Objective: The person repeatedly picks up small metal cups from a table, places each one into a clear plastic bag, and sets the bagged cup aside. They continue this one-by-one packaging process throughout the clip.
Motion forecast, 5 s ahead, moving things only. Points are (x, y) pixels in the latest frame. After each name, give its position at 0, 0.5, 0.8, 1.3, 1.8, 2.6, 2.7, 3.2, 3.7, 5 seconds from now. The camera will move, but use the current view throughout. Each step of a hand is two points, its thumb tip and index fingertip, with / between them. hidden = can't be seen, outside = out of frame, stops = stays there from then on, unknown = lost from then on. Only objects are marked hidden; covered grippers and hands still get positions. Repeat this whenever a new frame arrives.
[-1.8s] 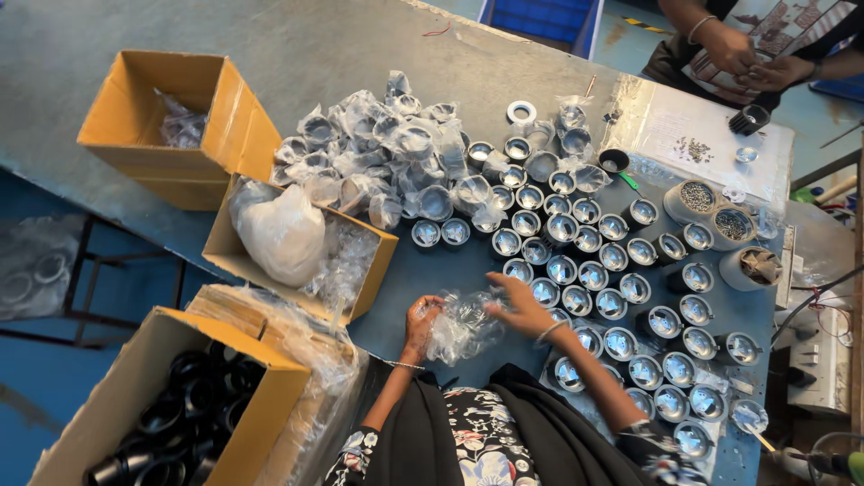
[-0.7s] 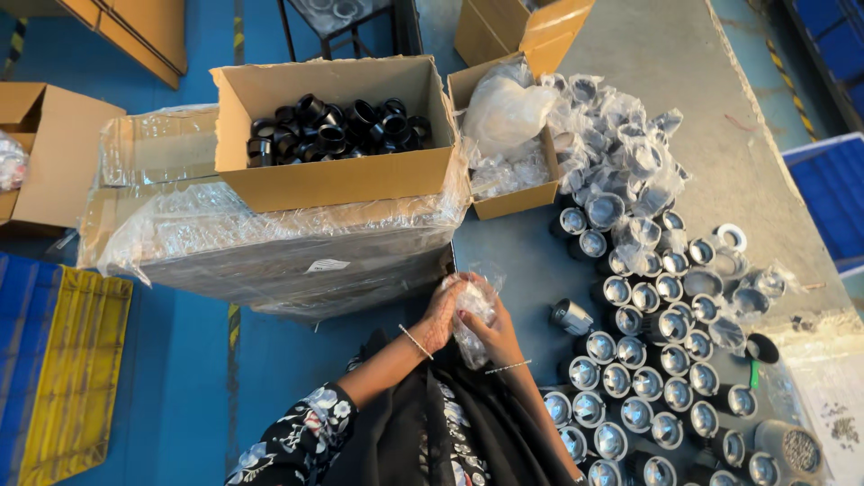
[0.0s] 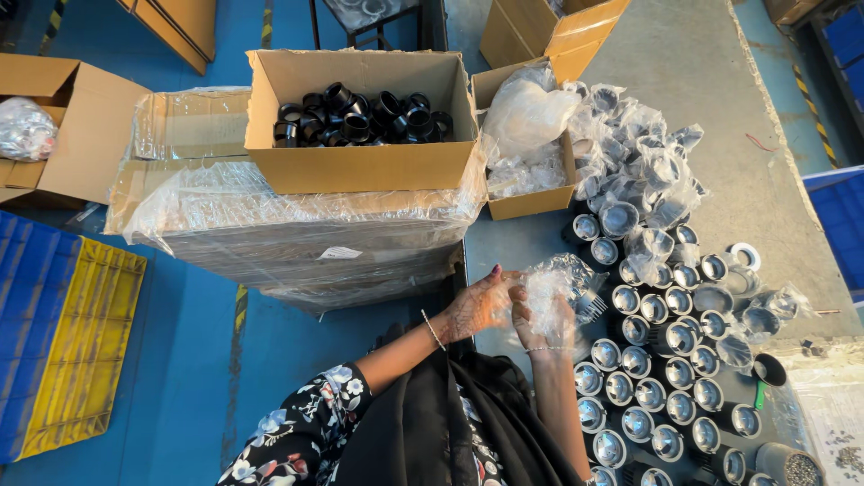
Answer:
crumpled bunch of clear plastic bags: (547, 300) (495, 293) (495, 292) (489, 320) (495, 295) (523, 184) (553, 139) (489, 94) (505, 130) hidden
left hand: (494, 267)/(526, 281) (496, 278)/(516, 266) (489, 278)/(504, 260) (491, 305)/(513, 306) (483, 275)/(506, 279) (448, 218)/(467, 215) (440, 223)/(455, 219) (432, 243)/(438, 242) (434, 251)/(440, 250) (427, 257)/(432, 254)
right hand: (559, 291)/(539, 278) (506, 311)/(510, 266) (480, 329)/(507, 278) (468, 326)/(476, 303) (491, 282)/(489, 257) (516, 199)/(526, 165) (538, 149)/(552, 119) (477, 98)/(499, 66) (501, 141)/(506, 118) (496, 131)/(493, 132)

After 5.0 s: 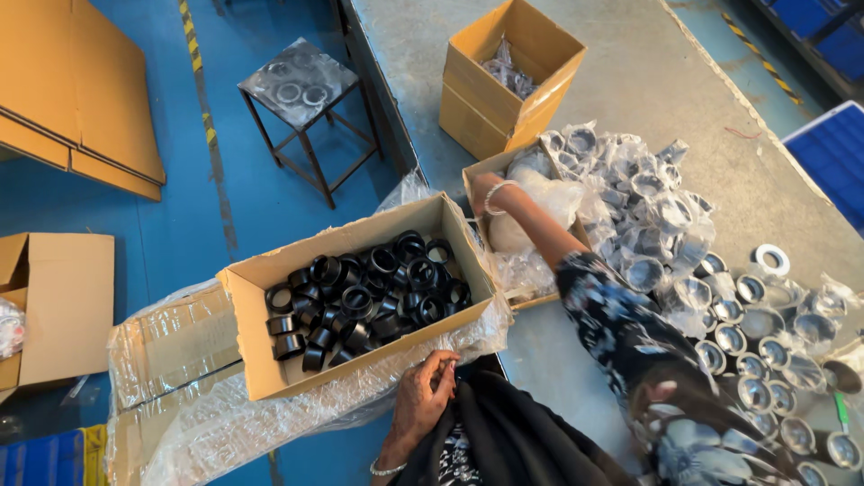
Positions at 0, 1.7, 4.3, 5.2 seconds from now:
left hand: (453, 367)/(456, 360) outside outside outside/(580, 443)
right hand: (476, 195)/(473, 196) (570, 235)/(573, 239) outside outside

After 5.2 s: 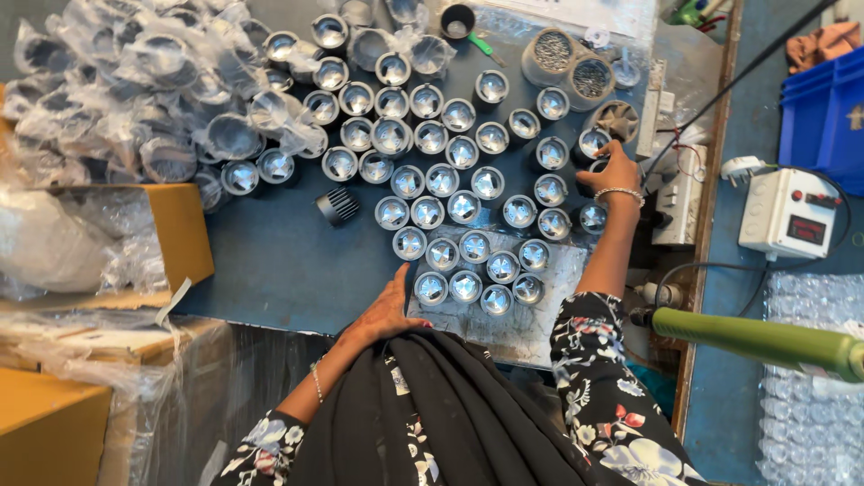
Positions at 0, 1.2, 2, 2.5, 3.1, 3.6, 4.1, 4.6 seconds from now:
black metal cup with reflector: (593, 144) (546, 152) (546, 152) (546, 152) (546, 152) (546, 152) hidden hidden
cluster of metal reflector cups: (479, 270) (473, 270) (466, 254) (455, 249) (447, 247) (453, 235) (442, 228) (442, 228)
left hand: (429, 326)/(404, 262) (449, 309)/(388, 249) (458, 288)/(390, 244) (455, 275)/(387, 221) (448, 267)/(383, 222) (420, 253)/(377, 211) (362, 291)/(330, 271) (333, 334)/(314, 318)
right hand: (576, 176)/(602, 155) (473, 311)/(544, 285) (480, 284)/(545, 250) (488, 267)/(533, 205) (441, 268)/(516, 236) (476, 264)/(508, 219) (592, 163)/(633, 165) (526, 112)/(558, 73)

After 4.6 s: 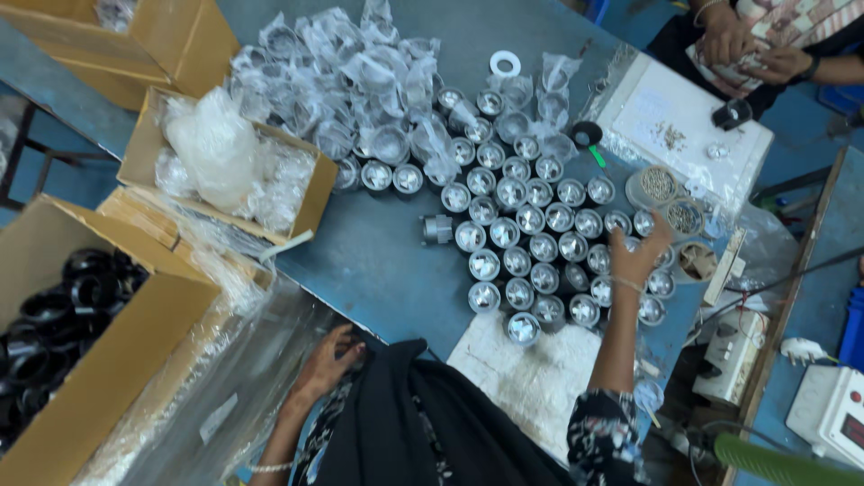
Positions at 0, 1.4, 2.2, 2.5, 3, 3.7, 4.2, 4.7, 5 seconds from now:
bunch of bagged grey rings: (547, 97) (534, 80) (361, 224) (351, 225) stops
grey metal ring cup: (556, 147) (556, 147) (556, 147) (548, 142) (589, 120) (410, 320) (408, 333) (414, 339) (407, 347)
clear plastic bag: (559, 146) (559, 146) (559, 146) (546, 140) (586, 113) (410, 308) (412, 316) (415, 326) (406, 334)
right hand: (613, 227)/(653, 207) (521, 100)/(540, 86) (382, 252)/(383, 230) (548, 125)/(556, 112) (593, 110)/(605, 121) (444, 305)/(424, 302) (447, 299)/(440, 300) (440, 297)/(439, 298) (434, 301)/(433, 304)

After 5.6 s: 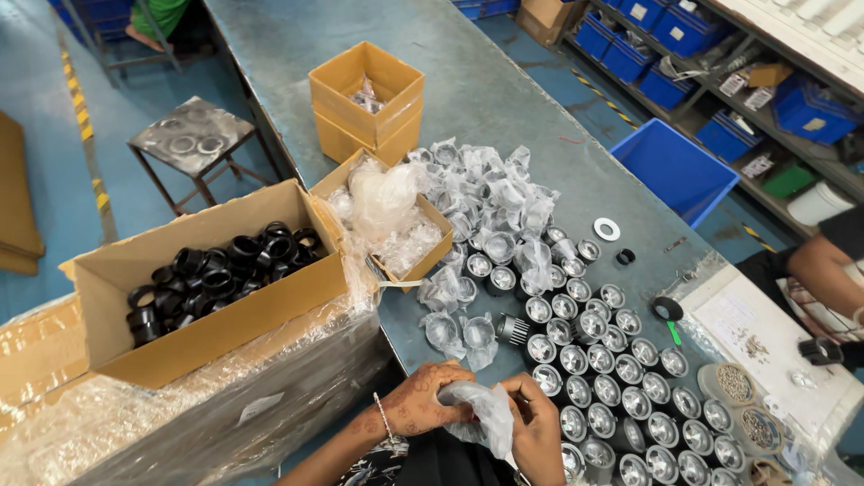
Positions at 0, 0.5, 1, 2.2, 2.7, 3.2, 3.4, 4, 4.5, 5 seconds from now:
grey metal ring cup: (475, 412) (477, 418) (472, 400) (475, 386) (473, 407) (468, 409) (470, 401) (453, 391) (458, 392) (484, 382)
clear plastic bag: (486, 412) (486, 415) (475, 388) (473, 384) (453, 410) (448, 413) (452, 406) (435, 387) (443, 392) (476, 370)
left hand: (473, 423)/(475, 399) (474, 421)/(483, 400) (461, 378)/(465, 375) (453, 385)/(472, 364) (461, 380)/(457, 383) (449, 380)/(443, 391) (442, 380)/(434, 387) (421, 379)/(435, 373) (419, 409)/(434, 391) (482, 360)/(472, 354)
right hand: (500, 397)/(495, 398) (506, 385)/(502, 386) (502, 386)/(493, 364) (502, 403)/(481, 393) (492, 443)/(480, 423) (491, 441)/(487, 432) (491, 438)/(493, 423) (459, 437)/(462, 401) (466, 432)/(486, 398) (461, 409)/(483, 400)

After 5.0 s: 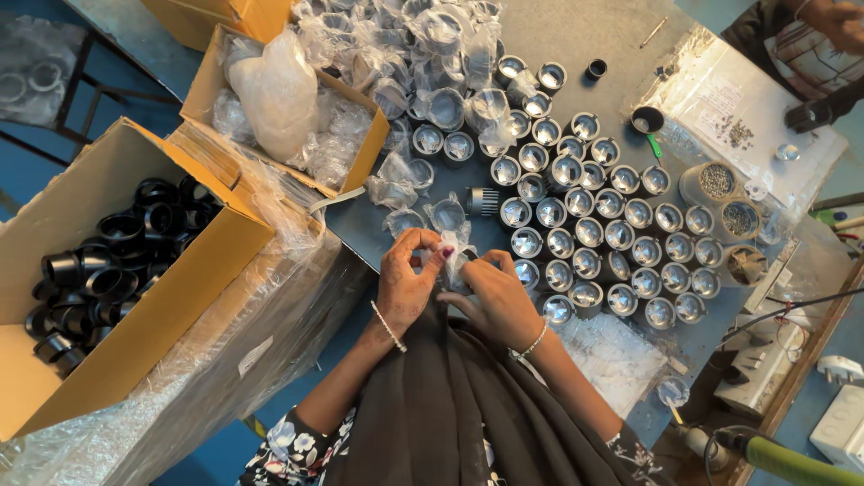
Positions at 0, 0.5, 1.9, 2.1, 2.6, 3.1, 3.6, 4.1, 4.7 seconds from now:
grey metal ring cup: (460, 270) (467, 279) (590, 226) stops
clear plastic bag: (450, 259) (445, 258) (389, 281) (386, 287) (405, 281) (418, 278) (416, 276) (422, 279) (393, 264)
grey ring cup in clear bag: (448, 216) (448, 216) (448, 216) (445, 219) (444, 258) (431, 269) (430, 276) (435, 278) (432, 286)
left hand: (452, 249)/(442, 243) (427, 236)/(432, 242) (386, 257)/(397, 261) (387, 251)/(387, 269) (431, 265)/(433, 263) (447, 288)/(440, 268) (443, 281)/(432, 271) (434, 284)/(418, 263) (403, 255)/(408, 256)
right hand: (446, 300)/(465, 284) (483, 268)/(461, 263) (482, 232)/(470, 217) (456, 236)/(451, 227) (491, 257)/(470, 246) (460, 282)/(454, 257) (450, 280)/(449, 263) (455, 271)/(457, 254) (463, 272)/(470, 270)

